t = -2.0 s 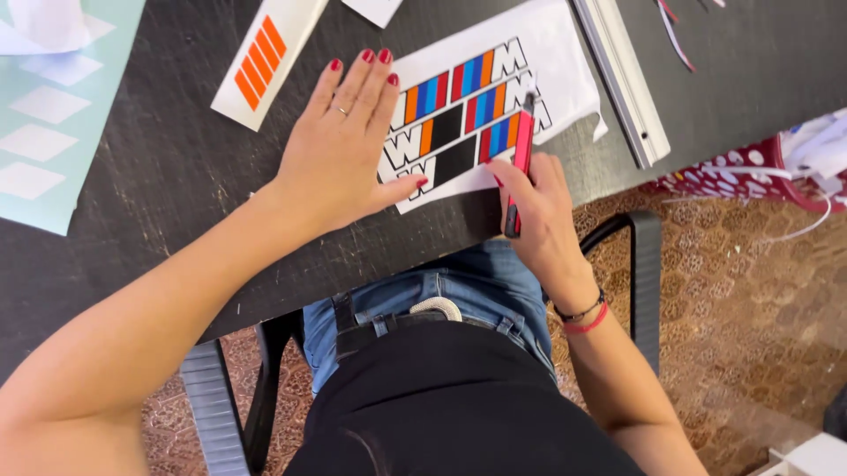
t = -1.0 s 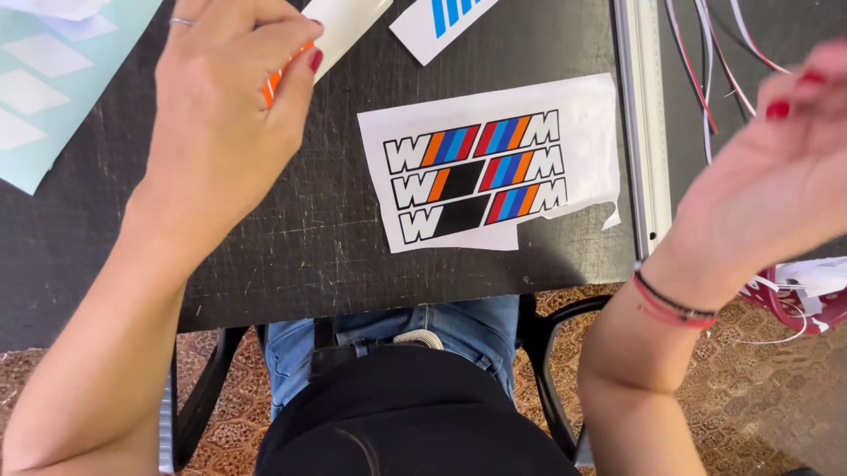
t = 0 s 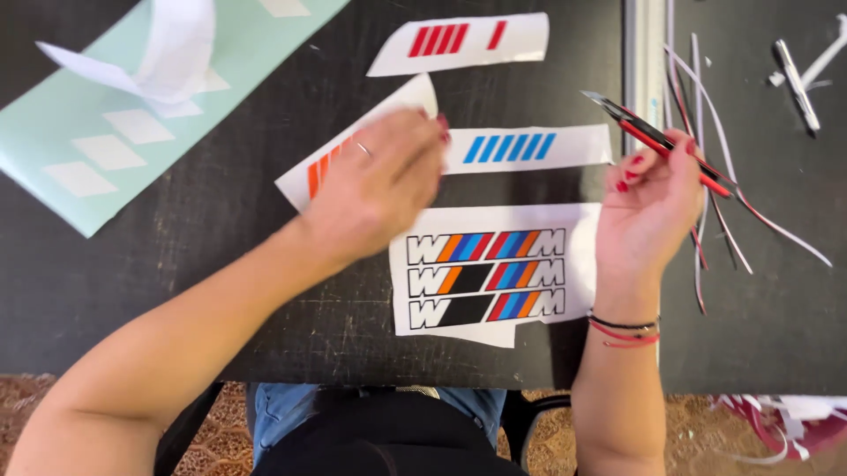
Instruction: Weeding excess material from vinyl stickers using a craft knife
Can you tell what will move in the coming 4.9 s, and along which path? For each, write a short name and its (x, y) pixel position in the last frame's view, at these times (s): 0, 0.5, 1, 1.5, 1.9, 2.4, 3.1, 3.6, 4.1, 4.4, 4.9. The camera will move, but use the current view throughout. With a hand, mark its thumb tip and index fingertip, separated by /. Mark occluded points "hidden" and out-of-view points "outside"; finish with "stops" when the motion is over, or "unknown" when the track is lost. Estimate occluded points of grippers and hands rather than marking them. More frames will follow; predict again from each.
red and black craft knife: (662, 145) (654, 150) (567, 168) (579, 163) (587, 175) (579, 175) (567, 178) stops
curled backing strip with dark blue stripes: (165, 63) (103, 2) (426, 163) (430, 164) (444, 171) (451, 191) (448, 201) (448, 199) (449, 194) (451, 198) (448, 201)
left hand: (451, 155)/(438, 143) outside/(172, 11) (422, 198)/(444, 110) (442, 167)/(418, 43) (439, 194)/(455, 95) (450, 187)/(475, 129) (455, 195)/(473, 156) (439, 198)/(468, 163) (437, 196)/(465, 164) (442, 201)/(468, 166) (451, 194)/(475, 148)
right hand: (680, 141)/(662, 140) (665, 148)/(651, 141) (591, 168)/(559, 154) (610, 164)/(579, 146) (614, 178)/(582, 161) (603, 180)/(564, 160) (587, 178)/(544, 171) stops

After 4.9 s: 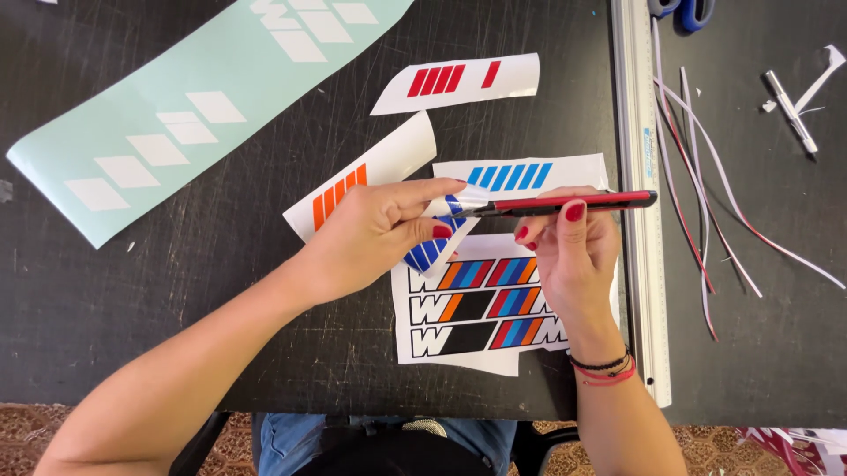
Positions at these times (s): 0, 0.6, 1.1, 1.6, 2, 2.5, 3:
red and black craft knife: (559, 205) (568, 210) (561, 208) (559, 204) (552, 211) (574, 206) (625, 205)
curled backing strip with dark blue stripes: (442, 231) (444, 226) (438, 222) (435, 234) (433, 237) (393, 166) (212, 56)
small dark blue vinyl stripe: hidden (454, 201) (451, 194) (452, 208) (450, 208) (478, 204) (535, 186)
left hand: (446, 224)/(468, 181) (440, 223)/(448, 198) (431, 205)/(432, 217) (432, 203)/(434, 214) (444, 220)/(435, 204) (389, 201)/(389, 150) (334, 129)/(321, 83)
right hand: (579, 206)/(543, 203) (587, 207)/(548, 206) (576, 209)/(543, 206) (579, 206)/(543, 200) (567, 213)/(534, 209) (598, 205)/(558, 201) (628, 196)/(615, 229)

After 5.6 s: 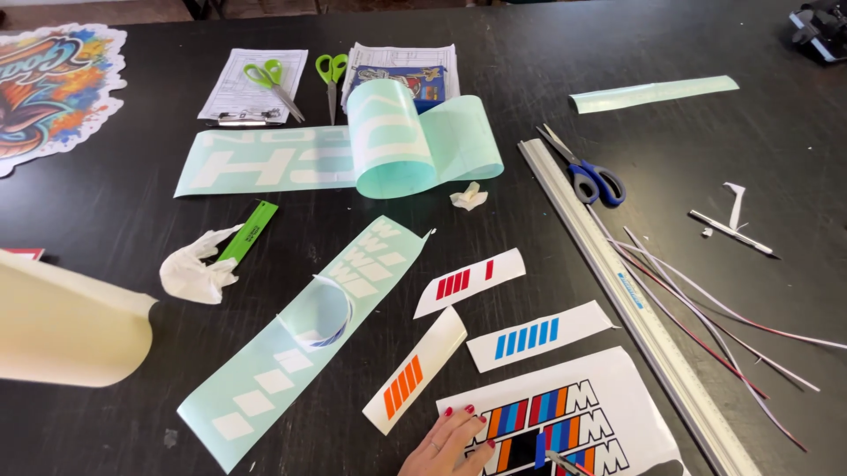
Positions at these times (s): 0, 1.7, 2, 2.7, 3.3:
small dark blue vinyl stripe: hidden hidden hidden (543, 443) (541, 463)

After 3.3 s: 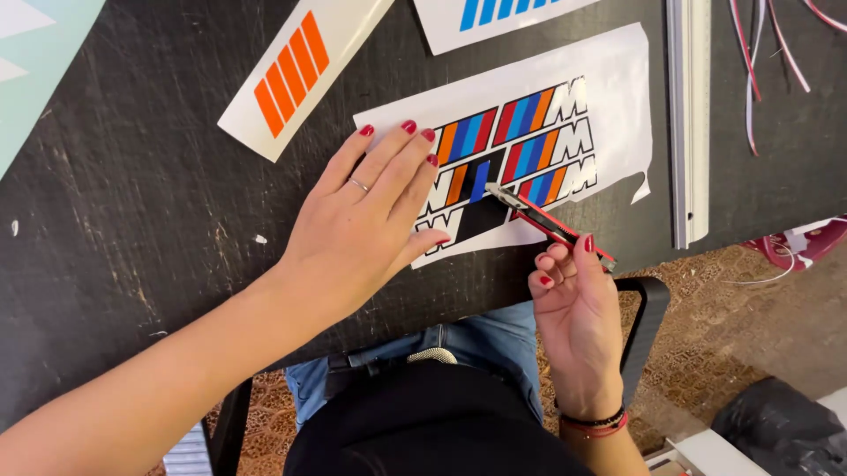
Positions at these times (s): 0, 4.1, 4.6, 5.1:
small dark blue vinyl stripe: (479, 182) hidden hidden (457, 177)
left hand: (447, 233)/(430, 159) (447, 225)/(416, 166) (416, 178)/(410, 173) (437, 228)/(425, 145)

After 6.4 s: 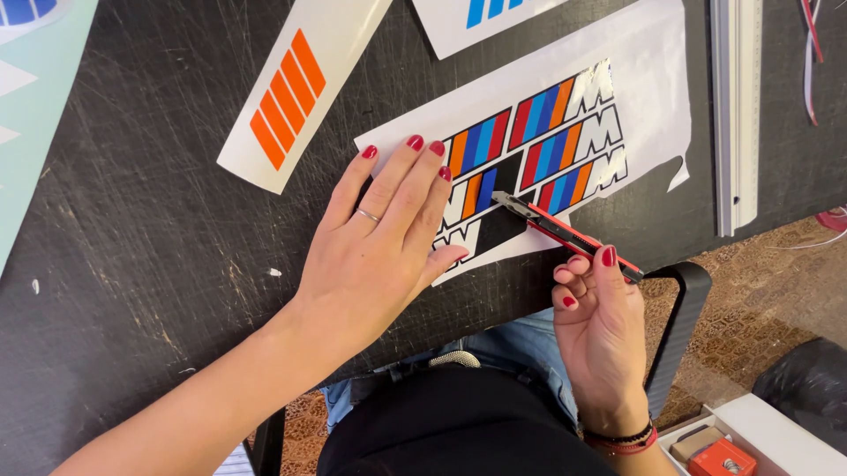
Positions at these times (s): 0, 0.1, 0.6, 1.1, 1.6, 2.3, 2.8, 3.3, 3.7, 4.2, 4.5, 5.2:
red and black craft knife: (568, 235) (567, 236) (567, 234) (567, 235) (566, 233) (567, 231) (566, 231) (567, 232) (567, 232) (565, 234) (575, 230) (548, 213)
white sheet with three striped M logos: (529, 156) (529, 156) (529, 156) (529, 156) (529, 156) (529, 156) (529, 156) (529, 156) (529, 156) (529, 156) (529, 156) (525, 172)
left hand: (468, 242)/(440, 176) (469, 242)/(441, 175) (469, 242)/(439, 176) (468, 243)/(439, 176) (468, 243)/(440, 177) (467, 244)/(440, 178) (468, 243)/(441, 176) (467, 233)/(484, 191) (473, 230)/(455, 213) (463, 225)/(476, 203) (458, 227)/(471, 206) (448, 248)/(444, 169)
right hand: (609, 250)/(590, 262) (609, 250)/(590, 262) (608, 249)/(590, 261) (608, 250)/(590, 260) (610, 247)/(594, 264) (609, 244)/(596, 258) (607, 247)/(593, 261) (607, 247)/(593, 263) (607, 247)/(592, 262) (605, 248)/(589, 261) (616, 244)/(591, 243) (527, 255)/(525, 283)

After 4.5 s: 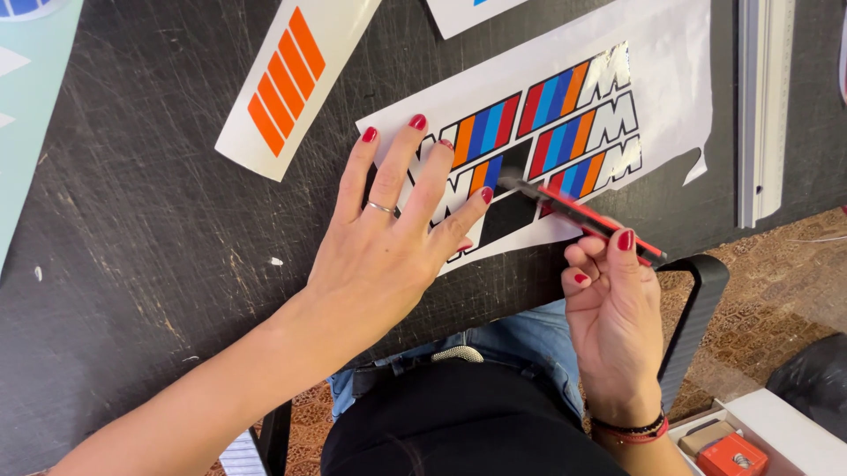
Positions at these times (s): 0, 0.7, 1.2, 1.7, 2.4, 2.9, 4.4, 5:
red and black craft knife: (588, 219) (559, 201) (546, 144) (518, 203) (786, 187) (739, 140) hidden hidden
white sheet with three striped M logos: (539, 145) (536, 159) (534, 156) (531, 161) (546, 152) stops
left hand: (465, 215)/(479, 193) (454, 237)/(451, 154) (448, 239)/(450, 162) (446, 238)/(449, 155) (463, 221)/(446, 207) (259, 148)/(330, 149) outside/(406, 18) outside/(457, 7)
right hand: (630, 234)/(604, 233) (536, 245)/(534, 273) (539, 192)/(527, 225) (497, 254)/(508, 271) (753, 268)/(735, 203) (752, 162)/(747, 146) outside outside

